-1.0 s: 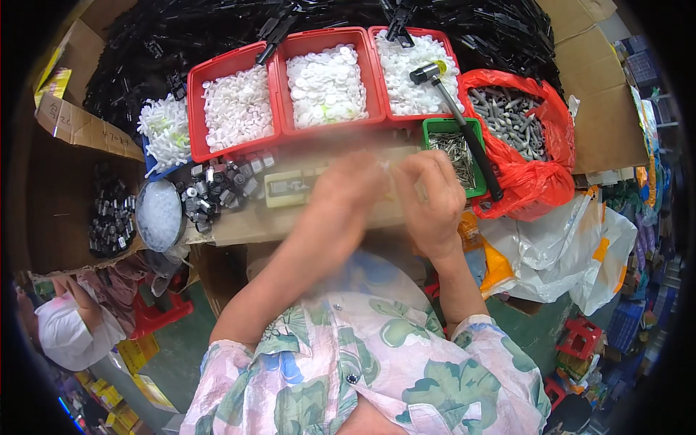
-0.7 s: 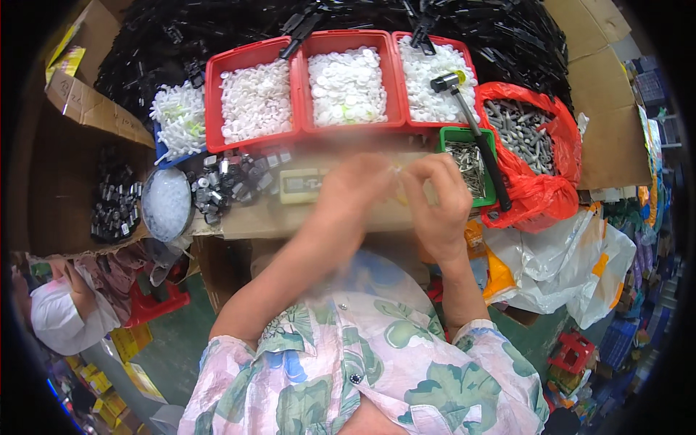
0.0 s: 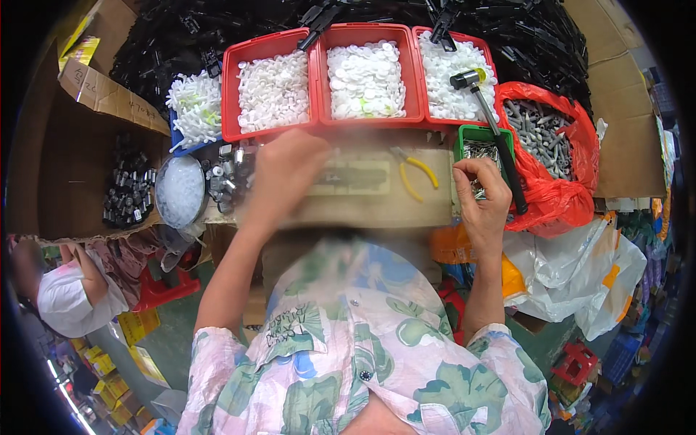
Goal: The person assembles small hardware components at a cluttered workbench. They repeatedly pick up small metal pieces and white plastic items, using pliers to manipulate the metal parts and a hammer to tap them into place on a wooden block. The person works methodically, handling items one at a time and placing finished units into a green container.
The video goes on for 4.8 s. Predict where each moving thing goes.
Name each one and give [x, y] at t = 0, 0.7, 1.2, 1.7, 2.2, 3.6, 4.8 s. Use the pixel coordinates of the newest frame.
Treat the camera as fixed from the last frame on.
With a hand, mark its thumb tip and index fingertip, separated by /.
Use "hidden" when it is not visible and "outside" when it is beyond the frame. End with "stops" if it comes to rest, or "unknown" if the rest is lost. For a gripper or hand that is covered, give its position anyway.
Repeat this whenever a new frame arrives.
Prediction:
thin metal pin: [454, 166] [474, 173] [467, 173] [473, 174] [455, 156] [420, 166] hidden
small white plastic piece: hidden hidden hidden hidden [435, 137] [411, 166] [378, 178]
left hand: [323, 151]/[324, 146] [411, 199]/[417, 186] [415, 145]/[416, 137] [437, 97]/[441, 93] [429, 139]/[426, 137] [401, 170]/[398, 163] [375, 195]/[374, 169]
right hand: [459, 172]/[462, 168] [476, 181]/[479, 175] [474, 178]/[474, 173] [479, 182]/[480, 176] [463, 163]/[465, 156] [427, 174]/[430, 166] [387, 185]/[390, 177]

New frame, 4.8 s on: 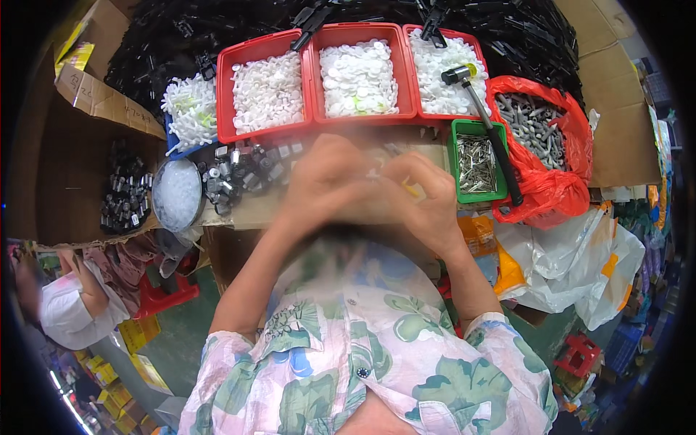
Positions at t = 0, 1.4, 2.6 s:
left hand: [370, 191]/[369, 165] [336, 202]/[339, 181] [222, 146]/[216, 133]
right hand: [382, 181]/[385, 173] [356, 179]/[349, 169] [545, 133]/[543, 116]

